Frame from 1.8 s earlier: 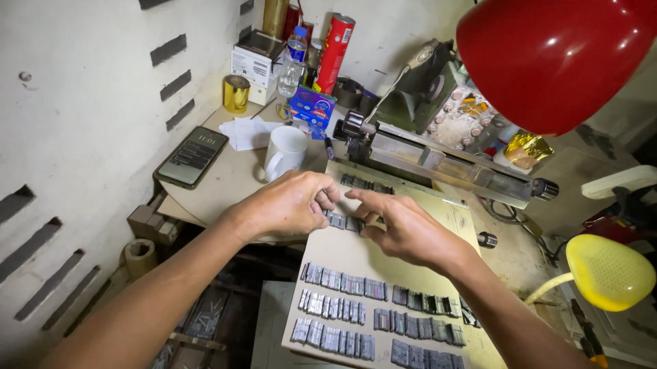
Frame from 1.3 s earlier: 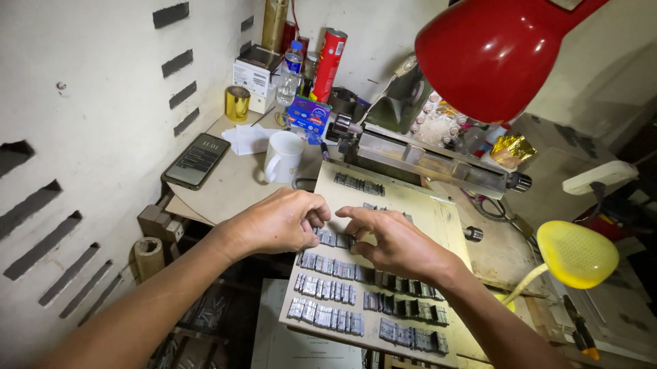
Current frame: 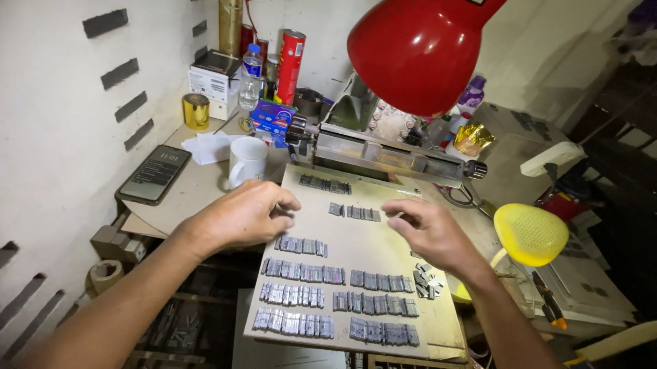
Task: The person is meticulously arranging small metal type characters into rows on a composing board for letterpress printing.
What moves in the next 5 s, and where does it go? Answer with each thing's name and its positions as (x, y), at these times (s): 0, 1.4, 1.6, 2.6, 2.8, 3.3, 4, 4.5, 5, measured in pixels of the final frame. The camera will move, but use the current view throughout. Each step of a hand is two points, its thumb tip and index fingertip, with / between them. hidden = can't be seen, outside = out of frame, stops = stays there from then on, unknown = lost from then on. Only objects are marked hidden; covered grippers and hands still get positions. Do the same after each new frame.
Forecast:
short row of metal type pieces: (362, 213) (362, 213) (362, 213) (367, 221) (378, 239) (378, 256) hidden hidden hidden
left hand: (293, 228)/(296, 220) (347, 232)/(344, 229) (353, 251)/(346, 250) (341, 220)/(348, 223) (359, 240)/(359, 241) (351, 263)/(355, 258) (249, 242)/(260, 256) (252, 251)/(262, 262) (248, 252)/(265, 263)
right hand: (390, 225)/(379, 207) (418, 250)/(415, 221) (419, 253)/(415, 224) (384, 227)/(373, 205) (396, 248)/(386, 223) (400, 268)/(386, 235) (344, 251)/(333, 249) (329, 257)/(325, 249) (324, 255)/(325, 253)

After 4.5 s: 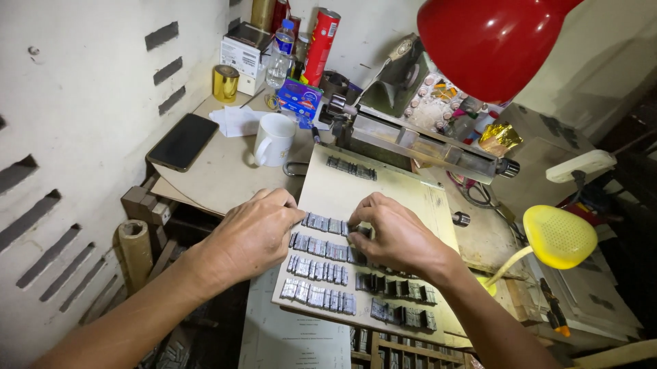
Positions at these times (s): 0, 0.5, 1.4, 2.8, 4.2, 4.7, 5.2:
left hand: (282, 224)/(289, 237) (279, 225)/(292, 238) (278, 224)/(293, 235) (278, 224)/(293, 236) (277, 231)/(297, 234) (274, 233)/(298, 230) (346, 227)/(350, 226)
right hand: (357, 239)/(352, 231) (353, 235)/(353, 234) (347, 223)/(346, 225) (360, 240)/(358, 232) (376, 230)/(354, 215) (374, 231)/(354, 217) (397, 242)/(384, 207)

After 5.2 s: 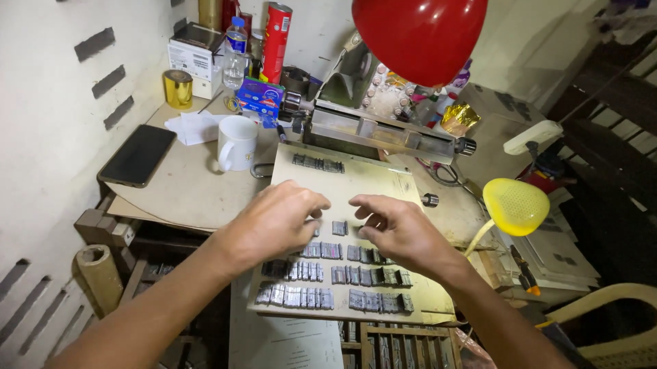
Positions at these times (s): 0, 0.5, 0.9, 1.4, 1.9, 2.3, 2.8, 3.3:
left hand: (314, 225)/(319, 223) (321, 232)/(325, 235) (321, 236)/(327, 239) (321, 221)/(336, 223) (347, 247)/(360, 224) (344, 249)/(357, 225) (332, 236)/(356, 226) (328, 263)/(351, 251)
right hand: (366, 233)/(350, 200) (349, 237)/(332, 189) (346, 240)/(328, 195) (385, 227)/(367, 201) (399, 238)/(383, 211) (400, 241)/(382, 215) (425, 265)/(413, 230) (413, 268)/(401, 233)

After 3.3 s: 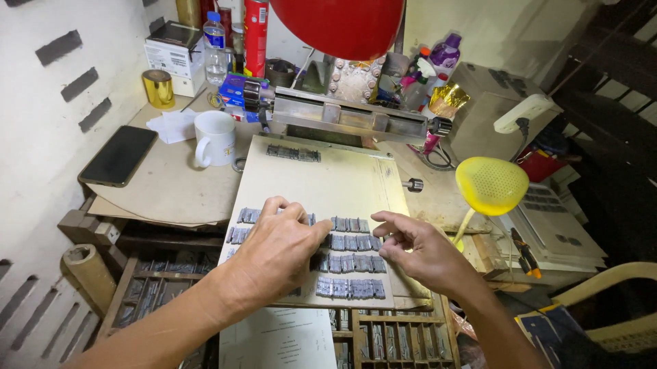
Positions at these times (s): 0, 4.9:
right hand: (385, 251)/(374, 217) (462, 154)/(461, 157)

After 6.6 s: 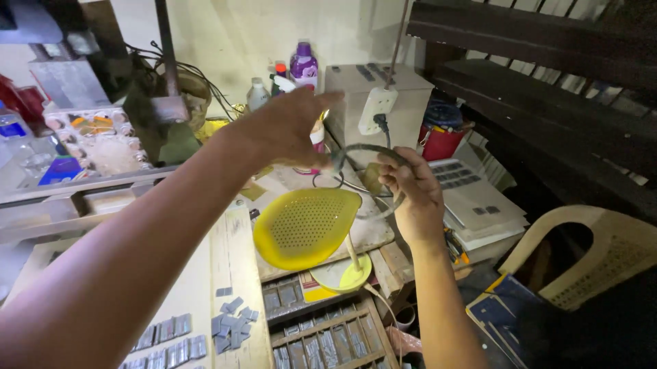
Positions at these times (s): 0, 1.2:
power cord with black plug: (382, 156) (408, 122)
left hand: (329, 166)/(338, 103) (377, 83)/(372, 54)
right hand: (401, 169)/(396, 149) (411, 131)/(406, 131)

